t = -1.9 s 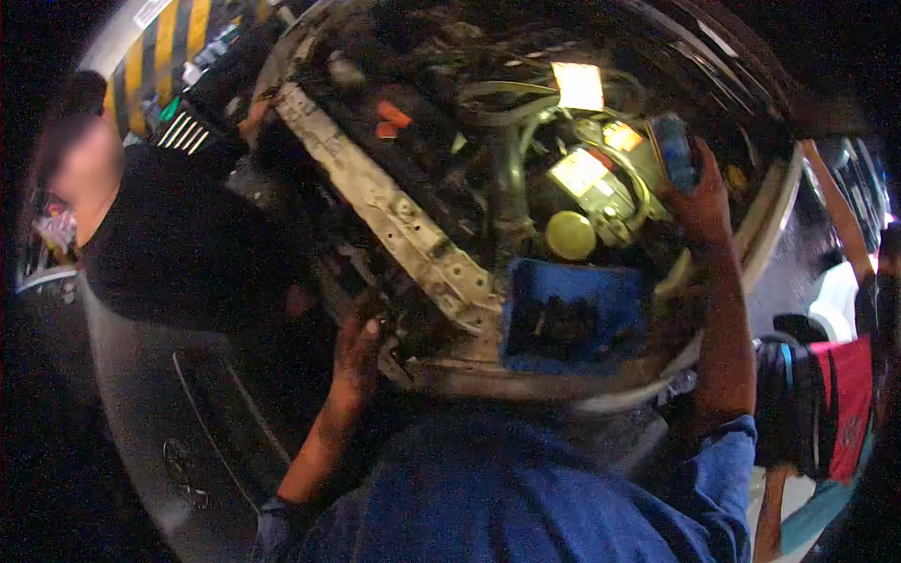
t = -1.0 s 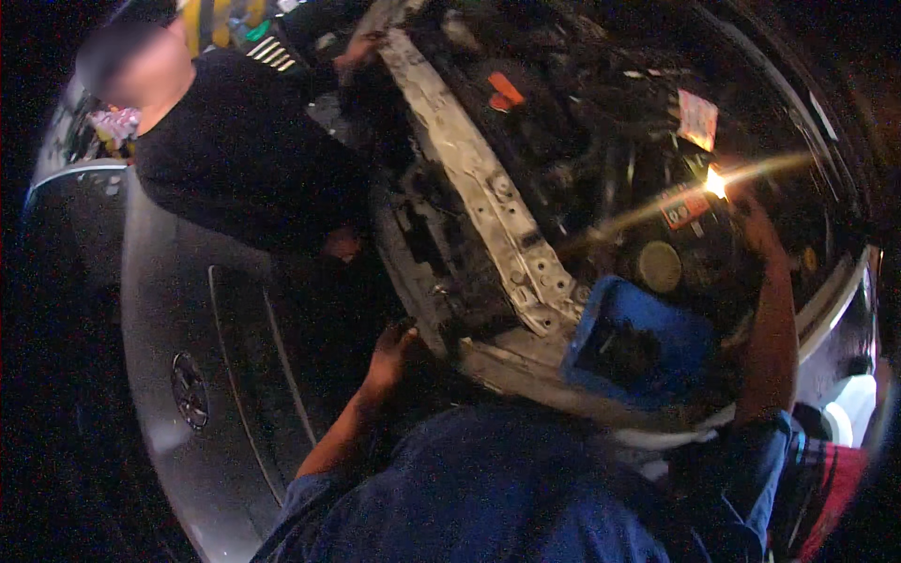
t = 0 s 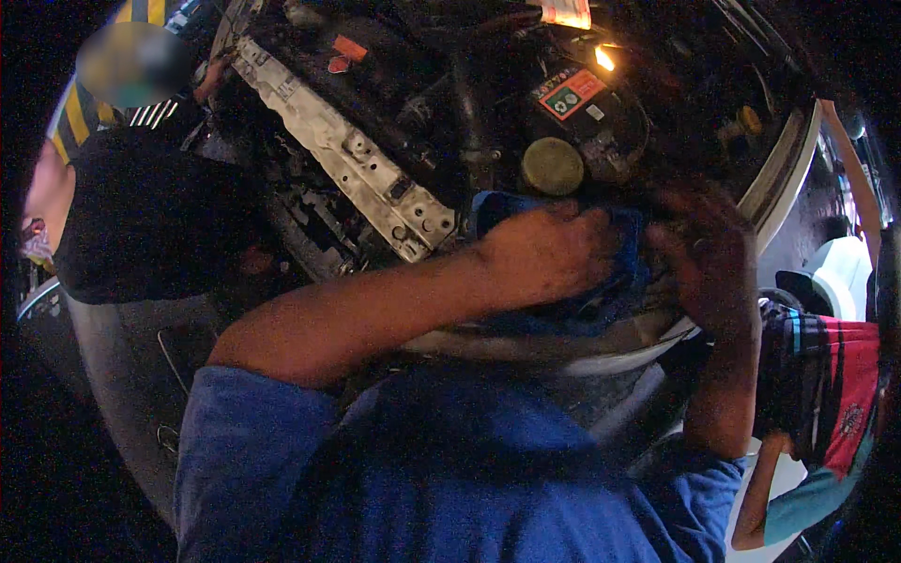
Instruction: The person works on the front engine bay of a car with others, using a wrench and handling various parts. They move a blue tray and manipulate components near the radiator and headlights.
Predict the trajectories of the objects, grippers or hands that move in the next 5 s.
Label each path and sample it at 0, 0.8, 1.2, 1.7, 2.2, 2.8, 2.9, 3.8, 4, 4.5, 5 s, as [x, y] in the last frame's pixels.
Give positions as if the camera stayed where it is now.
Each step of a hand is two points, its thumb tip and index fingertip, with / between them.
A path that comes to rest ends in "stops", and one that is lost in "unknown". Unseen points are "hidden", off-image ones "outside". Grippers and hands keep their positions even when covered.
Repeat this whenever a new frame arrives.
blue plastic parts tray: [570, 267] [496, 241] [485, 264] [485, 277] [495, 288] [483, 289] [491, 292] [477, 292] [504, 293] [580, 257] [606, 245]
left hand: [587, 268]/[599, 253] [468, 215]/[500, 174] [556, 241]/[593, 226] [447, 311]/[444, 285] [459, 331]/[454, 274] [454, 307]/[452, 265] [458, 299]/[460, 264] [433, 289]/[454, 265] [449, 287]/[460, 255] [524, 262]/[525, 246] [552, 250]/[541, 230]
right hand: [660, 224]/[663, 188] [546, 276]/[549, 264] [498, 319]/[506, 299] [538, 276]/[534, 258] [557, 269]/[553, 257] [545, 265]/[548, 242] [563, 270]/[557, 242] [561, 248]/[579, 252] [589, 277]/[605, 267] [656, 254]/[653, 250] [615, 223]/[618, 210]

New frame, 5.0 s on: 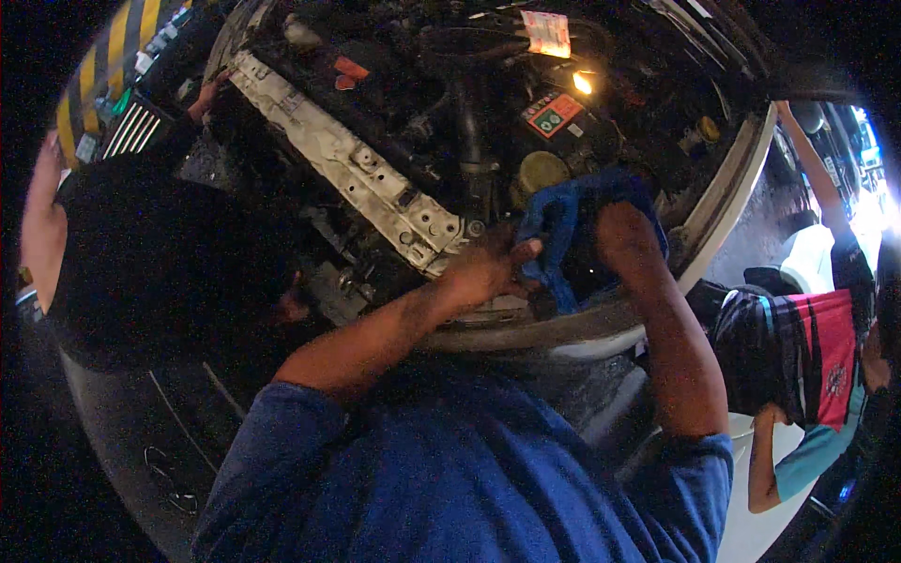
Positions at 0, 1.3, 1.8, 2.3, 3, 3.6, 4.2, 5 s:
left hand: [544, 242]/[529, 231] [460, 349]/[466, 322] [412, 205]/[422, 180] [420, 209]/[437, 190] [421, 212]/[435, 190] [444, 213]/[461, 199] [415, 209]/[432, 188] [419, 208]/[439, 191]
right hand: [593, 220]/[594, 211] [480, 335]/[484, 315] [464, 252]/[489, 245] [460, 235]/[468, 221] [467, 235]/[474, 219] [467, 253]/[482, 226] [481, 254]/[511, 236] [451, 225]/[465, 213]

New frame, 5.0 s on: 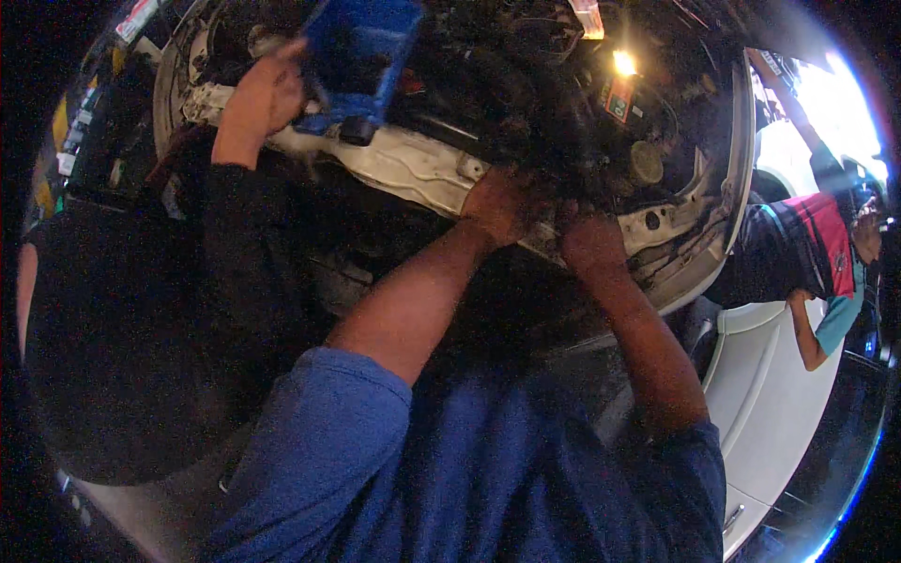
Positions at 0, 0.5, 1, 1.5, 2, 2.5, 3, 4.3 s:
left hand: [539, 210]/[547, 189] [544, 206]/[552, 181] [539, 195]/[545, 173] [554, 205]/[559, 181] [558, 261]/[578, 201] [564, 261]/[583, 195] [565, 256]/[584, 206] [559, 255]/[570, 211]
right hand: [572, 220]/[576, 205] [570, 223]/[575, 208] [572, 230]/[577, 216] [630, 226]/[634, 206] [617, 232]/[625, 213] [602, 235]/[605, 217] [596, 234]/[596, 222] [590, 229]/[598, 215]

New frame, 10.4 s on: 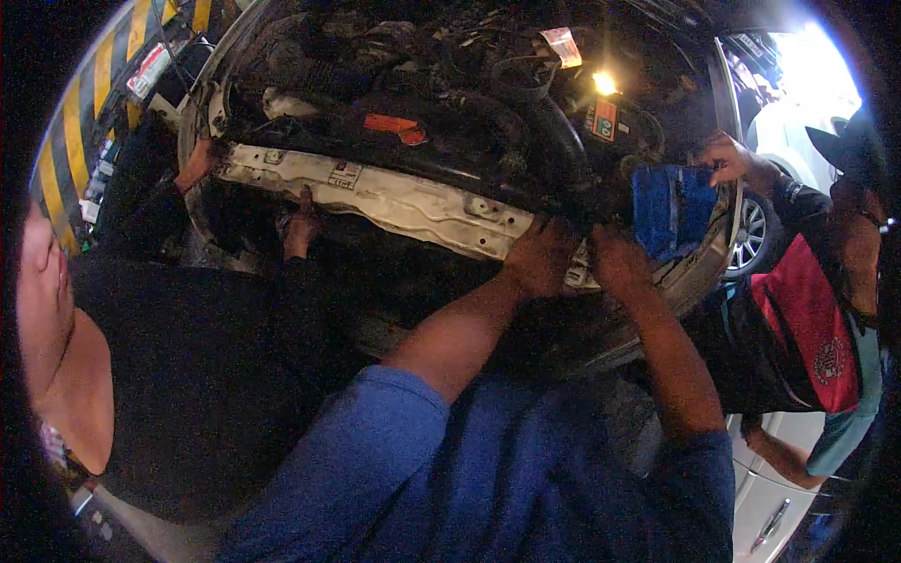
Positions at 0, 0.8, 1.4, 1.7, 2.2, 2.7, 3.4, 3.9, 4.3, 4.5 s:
left hand: [576, 288]/[579, 229] [572, 275]/[583, 229] [562, 278]/[574, 223] [564, 268]/[576, 215] [566, 257]/[582, 226] [573, 281]/[587, 227] [570, 286]/[578, 228] [498, 227]/[471, 186] [411, 158]/[388, 152] [414, 165]/[392, 153]
right hand: [603, 246]/[603, 234] [608, 246]/[609, 229] [591, 236]/[592, 217] [588, 228]/[595, 220] [599, 244]/[598, 224] [602, 244]/[603, 230] [598, 240]/[600, 222] [589, 325]/[591, 301] [558, 218]/[563, 196] [546, 223]/[551, 203]

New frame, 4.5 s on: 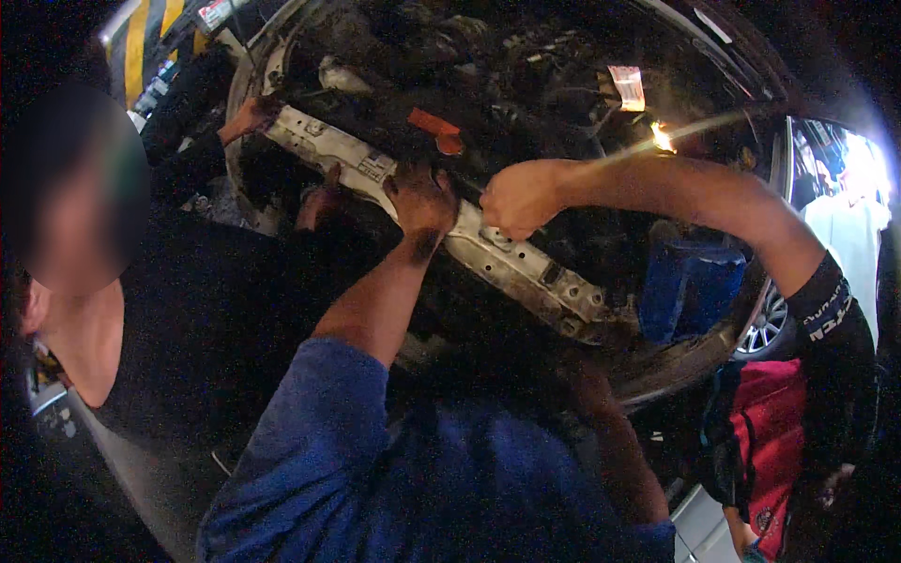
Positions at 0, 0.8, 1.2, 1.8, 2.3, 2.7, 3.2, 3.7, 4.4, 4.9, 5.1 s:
blue plastic parts tray: [691, 287] [689, 291] [693, 294] [672, 307] [667, 305] [675, 299] stops
small black radiator mount bracket: hidden hidden hidden hidden [657, 346] [582, 337] [558, 304] [326, 108] [318, 110] [324, 114] [330, 112]
left hand: [452, 175]/[434, 158] [470, 182]/[470, 169] [460, 191]/[454, 178] [513, 261]/[511, 238] [604, 355]/[606, 338] [571, 371]/[586, 312] [536, 333]/[568, 281] [340, 111]/[324, 98] [328, 112]/[314, 102] [330, 123]/[323, 101] [334, 120]/[327, 93]
right hand: [560, 265]/[572, 245] [695, 296]/[711, 276] [709, 301]/[725, 282] [708, 324]/[730, 313] [679, 337]/[687, 315] [616, 316]/[622, 288] [595, 300]/[602, 273] [587, 309]/[598, 279] [591, 316]/[599, 284] [594, 314]/[601, 286] [590, 312]/[594, 289]

